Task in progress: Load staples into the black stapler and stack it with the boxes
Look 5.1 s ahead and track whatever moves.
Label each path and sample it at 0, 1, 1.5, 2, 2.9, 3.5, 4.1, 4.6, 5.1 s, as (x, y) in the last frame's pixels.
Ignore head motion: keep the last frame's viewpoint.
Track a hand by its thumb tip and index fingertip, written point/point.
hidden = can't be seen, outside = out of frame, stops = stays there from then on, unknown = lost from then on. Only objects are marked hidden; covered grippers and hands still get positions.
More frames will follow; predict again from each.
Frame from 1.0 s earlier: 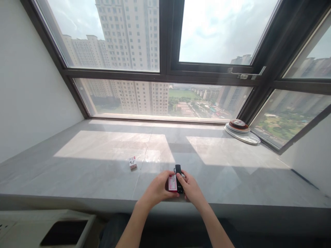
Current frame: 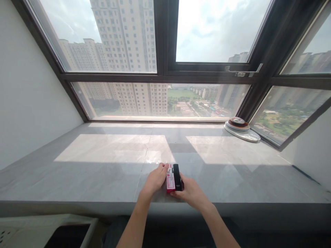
black stapler: (177, 177) (229, 167) (229, 167) (229, 167) (229, 167) (229, 167) (226, 164) (197, 168) (183, 171)
pink staple box: (170, 181) (225, 170) (224, 171) (224, 171) (224, 171) (224, 171) (224, 171) (191, 171) (167, 170)
small white patterned box: (170, 169) (219, 159) (217, 160) (217, 160) (217, 160) (217, 160) (217, 160) (190, 160) (167, 161)
left hand: (168, 166)/(167, 169) (220, 157)/(209, 158) (166, 173)/(166, 166) (164, 177)/(163, 165) (164, 177)/(163, 166) (167, 178)/(165, 166) (168, 179)/(165, 166) (169, 177)/(166, 166) (171, 174)/(160, 160)
right hand: (174, 194)/(173, 175) (232, 180)/(230, 165) (184, 180)/(183, 168) (179, 177)/(180, 165) (179, 177)/(181, 165) (180, 178)/(181, 166) (229, 159)/(229, 158) (195, 163)/(194, 166) (183, 164)/(182, 166)

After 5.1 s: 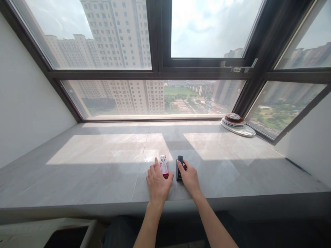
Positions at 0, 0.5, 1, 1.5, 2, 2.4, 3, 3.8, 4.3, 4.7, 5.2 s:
black stapler: (180, 168) (179, 169) (179, 169) (178, 173) (172, 172) (176, 171) (179, 171) stops
pink staple box: (164, 169) (142, 163) (129, 178) (131, 180) stops
pink staple box: hidden (156, 172) (156, 172) (158, 168) (171, 187) (171, 183) (172, 184) (176, 183) (165, 183) (166, 183) (173, 182)
left hand: (168, 172)/(157, 158) (146, 167)/(141, 161) (132, 178)/(127, 178) (164, 172)/(161, 161) (168, 192)/(174, 178) (165, 190)/(168, 177) (165, 192)/(168, 183) (165, 190)/(166, 182) (164, 190)/(166, 179) (164, 189)/(166, 181) (165, 180)/(164, 186)
right hand: (180, 162)/(179, 164) (179, 163)/(178, 165) (178, 164)/(178, 164) (178, 167)/(180, 164) (168, 172)/(169, 169) (189, 158)/(183, 158) (200, 165)/(194, 174) (185, 176)/(186, 177) (162, 171)/(163, 172) (169, 184)/(169, 186) (182, 178)/(185, 186)

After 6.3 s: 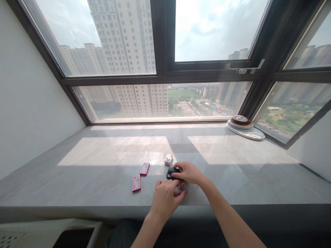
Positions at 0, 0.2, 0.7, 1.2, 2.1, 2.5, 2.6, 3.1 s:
black stapler: (175, 173) (178, 173) (179, 173) (181, 173) (139, 176) (136, 171) stops
pink staple box: (137, 183) (137, 183) (138, 182) hidden hidden hidden (122, 181) (122, 181)
pink staple box: (179, 189) (174, 186) (143, 183) (158, 174) (140, 178) (131, 181) stops
small white patterned box: (169, 160) (169, 160) (169, 160) (169, 160) (136, 169) (131, 168) stops
left hand: (183, 190)/(181, 188) (176, 187)/(174, 186) (147, 181)/(143, 174) (162, 174)/(158, 161) (136, 177)/(139, 169) (130, 173)/(132, 165) (147, 174)/(150, 164) (196, 195)/(198, 199)
right hand: (174, 175)/(176, 174) (176, 174)/(179, 173) (178, 174)/(181, 173) (178, 165)/(180, 171) (143, 172)/(143, 171) (164, 165)/(164, 159) (173, 165)/(172, 158) (186, 166)/(188, 157)

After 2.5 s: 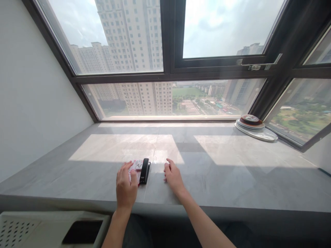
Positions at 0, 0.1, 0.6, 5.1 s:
left hand: (138, 170)/(140, 162) (155, 172)/(158, 162) (206, 196)/(208, 200) unknown
right hand: (172, 164)/(171, 158) (181, 164)/(180, 157) (193, 165)/(195, 157) (193, 167)/(196, 158)

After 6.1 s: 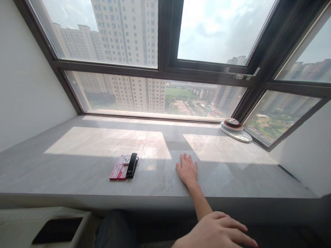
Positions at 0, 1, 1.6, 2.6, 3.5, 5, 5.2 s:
black stapler: (132, 165) (151, 157) (172, 163) (178, 163) (178, 163) (178, 162) (178, 166)
pink staple box: (123, 172) (123, 172) (123, 172) (164, 179) (175, 177) (178, 180) (175, 175)
left hand: outside (162, 182)/(161, 189) (166, 179)/(166, 166) (161, 183)/(164, 176) (169, 182)/(170, 176) (164, 168)/(163, 162) (167, 173)/(165, 167)
right hand: (179, 164)/(182, 155) (152, 162)/(150, 153) (182, 152)/(179, 149) (180, 178)/(178, 181) (179, 174)/(179, 175) (173, 176)/(173, 175) (172, 167)/(170, 167)

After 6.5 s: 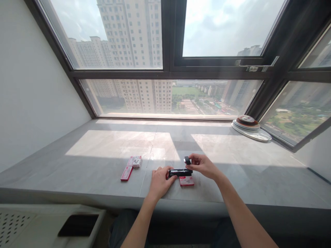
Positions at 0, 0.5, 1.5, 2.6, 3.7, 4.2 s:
pink staple box: (126, 174) (126, 174) (126, 174) (179, 180) hidden hidden
pink staple box: (131, 162) (131, 162) (131, 162) (131, 162) (179, 178) (179, 177)
left hand: (176, 176)/(175, 171) (171, 178)/(174, 168) (161, 174)/(160, 165) (174, 178)/(174, 163) (184, 190)/(184, 171) (139, 158)/(137, 159)
right hand: (188, 167)/(188, 164) (183, 169)/(181, 167) (187, 172)/(186, 165) (186, 172)/(184, 168) (186, 172)/(184, 169) (185, 188)/(191, 171)

